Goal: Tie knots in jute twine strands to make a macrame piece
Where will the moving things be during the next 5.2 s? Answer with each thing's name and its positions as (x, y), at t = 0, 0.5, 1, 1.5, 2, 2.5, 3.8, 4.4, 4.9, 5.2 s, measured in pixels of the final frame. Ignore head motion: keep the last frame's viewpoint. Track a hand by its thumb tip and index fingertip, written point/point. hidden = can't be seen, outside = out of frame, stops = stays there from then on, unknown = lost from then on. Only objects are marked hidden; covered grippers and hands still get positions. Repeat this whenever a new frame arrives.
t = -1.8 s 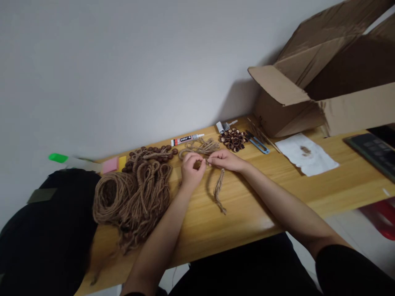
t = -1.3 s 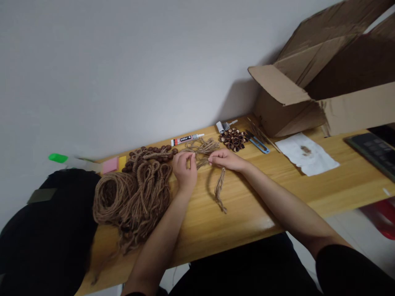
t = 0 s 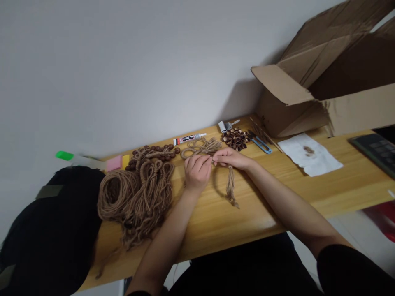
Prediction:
knotted bundle of jute twine strands: (230, 174) (229, 175) (226, 176) (221, 176) (211, 178) stops
right hand: (213, 159)/(215, 165) (212, 161)/(216, 167) (211, 161)/(215, 167) (208, 159)/(212, 163) (207, 159)/(203, 158) stops

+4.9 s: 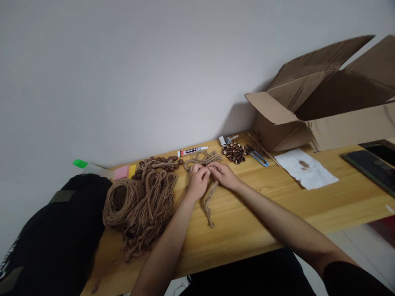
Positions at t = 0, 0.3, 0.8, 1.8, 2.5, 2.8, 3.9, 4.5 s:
left hand: (208, 171)/(210, 175) (208, 172)/(211, 172) (209, 172)/(211, 173) (207, 171)/(209, 170) (204, 169)/(207, 169) (205, 168)/(208, 169) (202, 168)/(205, 169) (200, 166)/(203, 167)

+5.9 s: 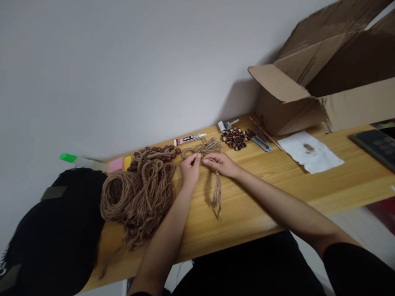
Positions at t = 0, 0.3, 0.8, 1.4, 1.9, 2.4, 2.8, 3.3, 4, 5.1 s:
knotted bundle of jute twine strands: (218, 180) (218, 179) (219, 180) (218, 179) (216, 182) (201, 165) (201, 165) (201, 162) (200, 159) (201, 165)
left hand: (199, 155)/(201, 155) (199, 155)/(202, 156) (199, 155)/(202, 155) (200, 155)/(202, 156) (214, 168)/(212, 172) (217, 176)/(214, 178) (214, 174)/(213, 180) (213, 172)/(218, 179) (210, 173)/(216, 183) (215, 178)/(219, 185)

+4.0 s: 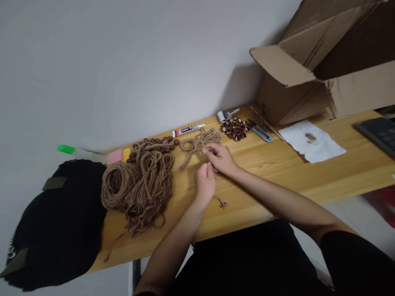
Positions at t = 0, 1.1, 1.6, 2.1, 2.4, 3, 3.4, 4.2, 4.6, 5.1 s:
knotted bundle of jute twine strands: (199, 150) (200, 156) (201, 156) (199, 156) (213, 175) (215, 176) (215, 178) (217, 180) (218, 180) (221, 177)
left hand: (209, 163)/(215, 173) (214, 169)/(217, 175) (213, 169)/(217, 174) (216, 169)/(219, 175) (206, 163)/(208, 163) (197, 159)/(204, 153) (202, 158)/(204, 152) (199, 159)/(201, 156) (199, 160)/(200, 155) (198, 156)/(198, 152)
right hand: (203, 151)/(202, 153) (205, 153)/(205, 155) (204, 153)/(206, 157) (203, 154)/(207, 160) (202, 156)/(207, 161) (202, 158)/(200, 162) (202, 162)/(200, 164) (201, 167)/(201, 167) (202, 167)/(202, 169) (202, 164)/(208, 168)

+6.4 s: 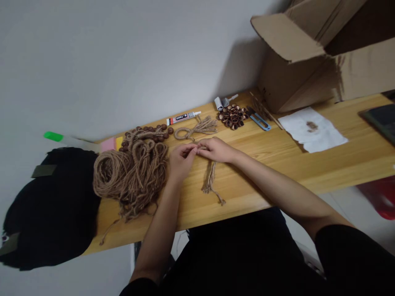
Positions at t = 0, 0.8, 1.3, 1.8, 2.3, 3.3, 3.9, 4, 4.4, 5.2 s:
left hand: (196, 149)/(197, 147) (197, 149)/(196, 146) (203, 153)/(200, 150) (202, 155)/(202, 154) (200, 153)/(203, 156) (204, 151)/(205, 157) (205, 153)/(204, 158) (204, 153)/(203, 159) (204, 153)/(203, 159) (205, 155)/(202, 162)
right hand: (196, 151)/(197, 153) (196, 157)/(196, 151) (198, 157)/(196, 151) (199, 159)/(196, 153) (198, 158)/(196, 150) (199, 157)/(196, 148) (200, 158)/(195, 147) (199, 158)/(195, 147) (199, 158)/(195, 147) (199, 161)/(196, 148)

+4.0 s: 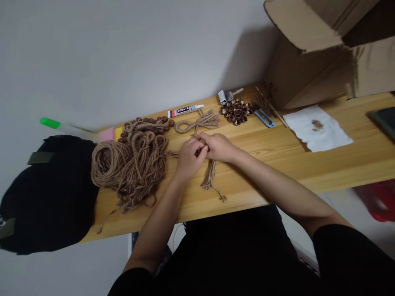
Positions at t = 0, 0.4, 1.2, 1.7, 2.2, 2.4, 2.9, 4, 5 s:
knotted bundle of jute twine strands: (212, 165) (211, 165) (213, 167) (213, 165) (215, 164) (213, 164) (212, 162) (217, 159) (220, 162)
left hand: (206, 147)/(204, 153) (205, 147)/(204, 153) (206, 149)/(203, 157) (206, 146)/(207, 152) (204, 142)/(202, 154) (199, 138)/(203, 153) (208, 149)/(206, 153) (202, 146)/(199, 139) (200, 144)/(198, 140)
right hand: (200, 152)/(196, 141) (200, 152)/(196, 141) (200, 155)/(197, 142) (199, 153)/(197, 143) (196, 154)/(200, 148) (196, 142)/(195, 145) (198, 137)/(196, 141) (197, 131)/(200, 140) (197, 147)/(201, 148)

